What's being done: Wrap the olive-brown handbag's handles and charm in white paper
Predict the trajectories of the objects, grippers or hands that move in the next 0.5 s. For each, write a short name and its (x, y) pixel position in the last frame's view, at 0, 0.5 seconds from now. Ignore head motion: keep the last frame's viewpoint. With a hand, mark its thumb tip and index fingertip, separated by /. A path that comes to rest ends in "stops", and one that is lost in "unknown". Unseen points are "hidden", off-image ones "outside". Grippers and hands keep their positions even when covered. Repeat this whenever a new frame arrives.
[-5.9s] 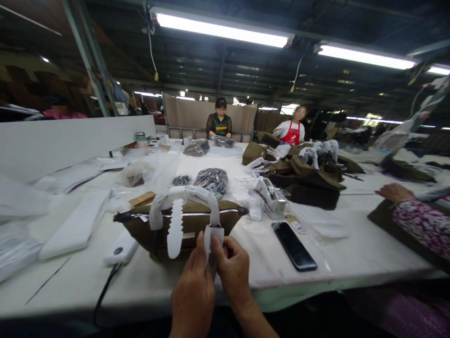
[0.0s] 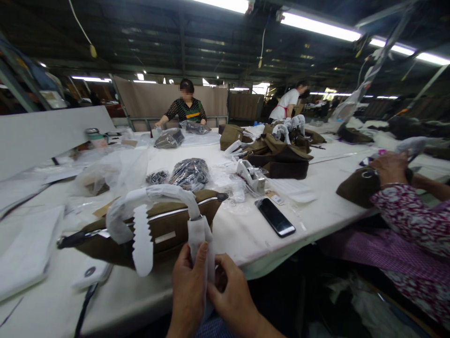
right hand: (208, 283)/(206, 269) (212, 295)/(206, 267)

